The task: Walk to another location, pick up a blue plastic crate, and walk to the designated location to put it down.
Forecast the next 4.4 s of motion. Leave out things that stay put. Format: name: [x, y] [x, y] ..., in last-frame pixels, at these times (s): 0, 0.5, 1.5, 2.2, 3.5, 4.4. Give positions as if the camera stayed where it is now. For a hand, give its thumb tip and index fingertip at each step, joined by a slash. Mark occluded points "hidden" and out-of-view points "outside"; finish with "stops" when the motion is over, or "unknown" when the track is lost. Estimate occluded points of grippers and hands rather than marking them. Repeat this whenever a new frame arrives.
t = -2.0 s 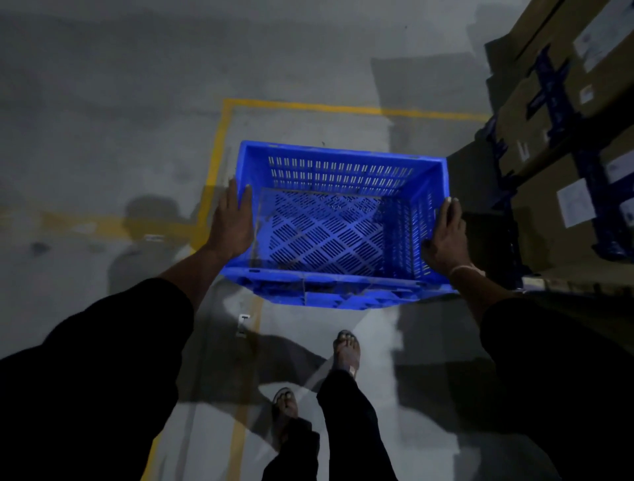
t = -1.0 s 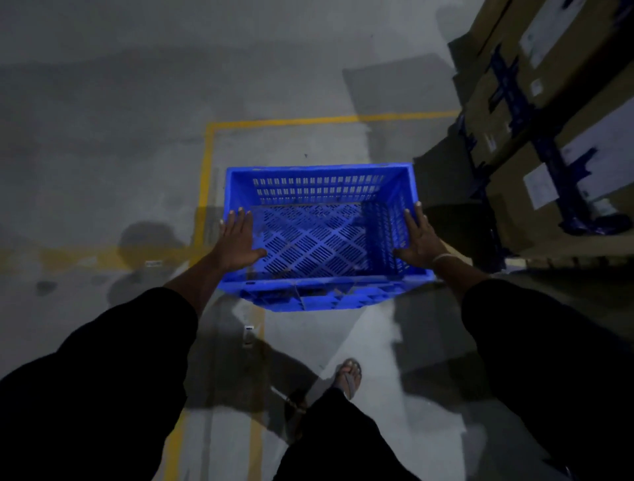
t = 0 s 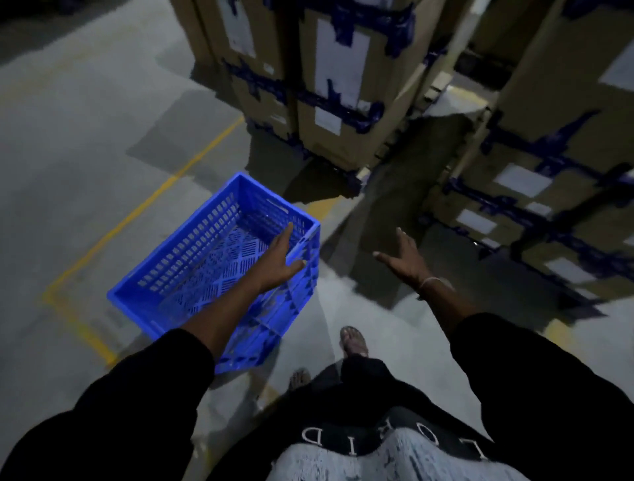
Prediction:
left hand: [307, 262]/[290, 222] [393, 318]/[396, 271] outside outside outside unknown
right hand: [375, 252]/[399, 229] [491, 363]/[529, 357] outside outside unknown

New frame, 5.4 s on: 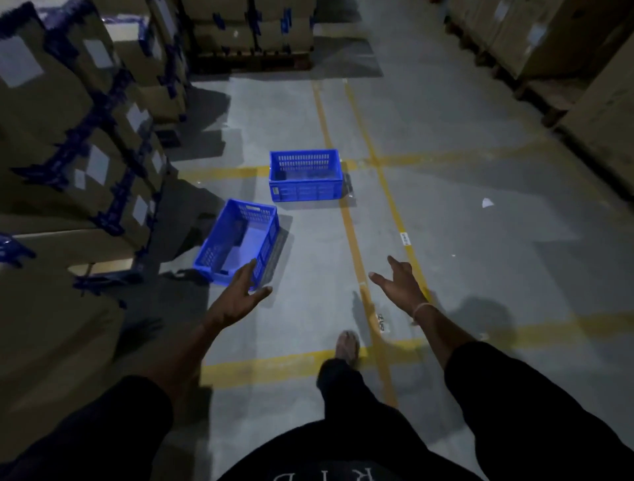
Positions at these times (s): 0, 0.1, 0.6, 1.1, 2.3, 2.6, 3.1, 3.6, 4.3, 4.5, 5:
blue plastic crate with lattice bottom: [306, 176] [306, 176] [306, 176] [306, 176] [305, 173] [306, 174] [307, 141] [295, 83] [288, 94] [286, 102] [284, 137]
left hand: [271, 288]/[253, 263] [274, 263]/[258, 241] [296, 153]/[279, 147] [287, 114]/[275, 108] [280, 168]/[276, 161] [278, 167]/[273, 160] [270, 135]/[267, 124] [248, 77]/[244, 68] [261, 99]/[246, 94] [269, 111]/[251, 109] [291, 155]/[272, 158]
right hand: [370, 273]/[390, 259] [367, 247]/[385, 235] [362, 143]/[376, 138] [344, 105]/[355, 103] [328, 163]/[335, 160] [328, 164]/[336, 159] [337, 131]/[340, 122] [339, 61]/[334, 53] [310, 53]/[299, 49] [299, 58]/[288, 55] [280, 89]/[264, 83]

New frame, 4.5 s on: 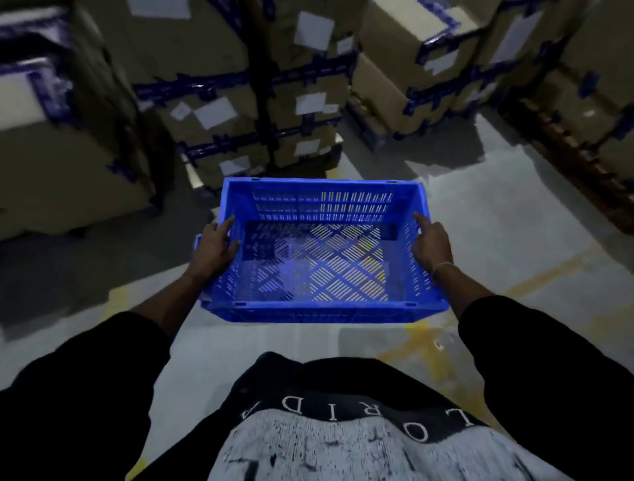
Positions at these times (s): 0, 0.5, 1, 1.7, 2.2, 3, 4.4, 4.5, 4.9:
blue plastic crate with lattice bottom: [325, 252] [220, 281] [82, 337] outside outside outside hidden hidden hidden
left hand: [238, 241]/[230, 217] [113, 314]/[89, 289] outside outside outside outside unknown
right hand: [420, 237]/[418, 216] [297, 238]/[297, 211] [155, 270]/[152, 238] outside outside outside outside outside unknown

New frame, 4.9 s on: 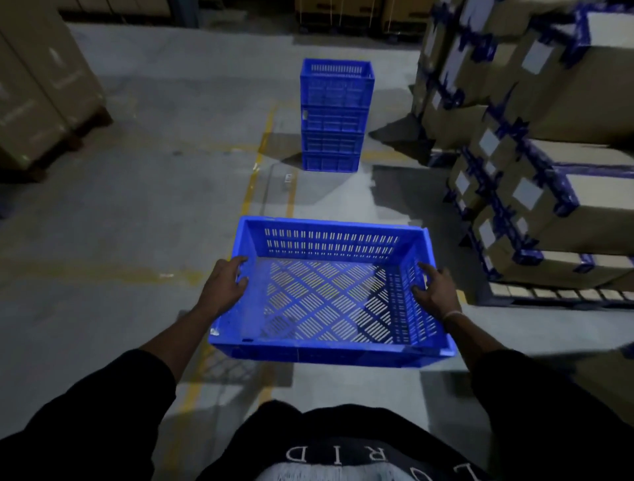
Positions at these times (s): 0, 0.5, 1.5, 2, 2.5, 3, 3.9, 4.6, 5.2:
blue plastic crate with lattice bottom: [333, 292] [330, 174] [342, 47] [340, 26] stops
left hand: [244, 280]/[244, 259] [266, 188]/[267, 174] [292, 65]/[293, 57] [299, 42]/[298, 36] [301, 38]/[302, 34] [304, 35]/[305, 32] [311, 45]/[307, 34] [340, 37]/[336, 32] [383, 45]/[390, 37]
right hand: [414, 288]/[422, 265] [390, 188]/[398, 176] [387, 66]/[386, 57] [380, 43]/[382, 30] [375, 43]/[377, 34] [375, 37]/[376, 28] [367, 48]/[374, 40] [371, 36]/[382, 33] [397, 60]/[413, 63]

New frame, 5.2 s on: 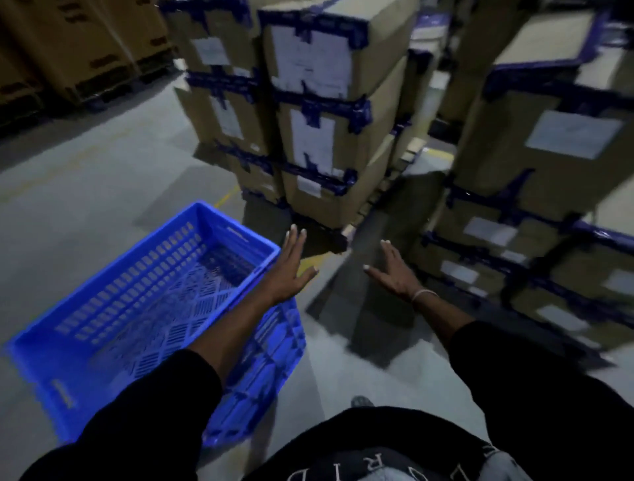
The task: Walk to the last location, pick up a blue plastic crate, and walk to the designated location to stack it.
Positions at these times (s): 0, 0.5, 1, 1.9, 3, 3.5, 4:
left hand: [317, 268]/[302, 232] [380, 342]/[378, 299] outside/[572, 451] outside unknown
right hand: [365, 267]/[384, 243] [476, 390]/[516, 375] outside unknown

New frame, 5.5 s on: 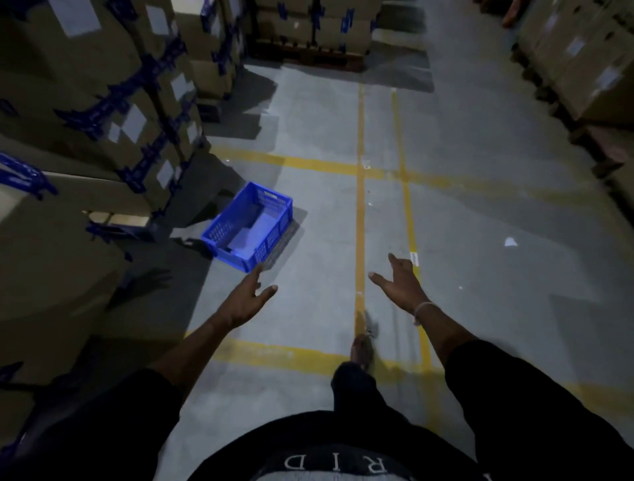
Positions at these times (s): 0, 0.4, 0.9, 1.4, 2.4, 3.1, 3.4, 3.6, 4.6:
blue plastic crate with solid bottom: [248, 226] [248, 226] [248, 226] [248, 226] [252, 225] [252, 213] [247, 192] [245, 172] [259, 184]
left hand: [277, 287]/[260, 264] [276, 211]/[253, 205] [253, 178]/[232, 177] [237, 148]/[217, 147] [236, 237]/[220, 240] [233, 221]/[211, 226] [226, 205]/[200, 203] [226, 188]/[196, 185] [298, 201]/[278, 214]
right hand: [370, 274]/[391, 256] [349, 179]/[361, 168] [303, 141]/[307, 133] [276, 127]/[275, 120] [264, 197]/[261, 190] [263, 183]/[258, 173] [259, 156]/[252, 147] [256, 131]/[246, 121] [234, 121]/[210, 125]

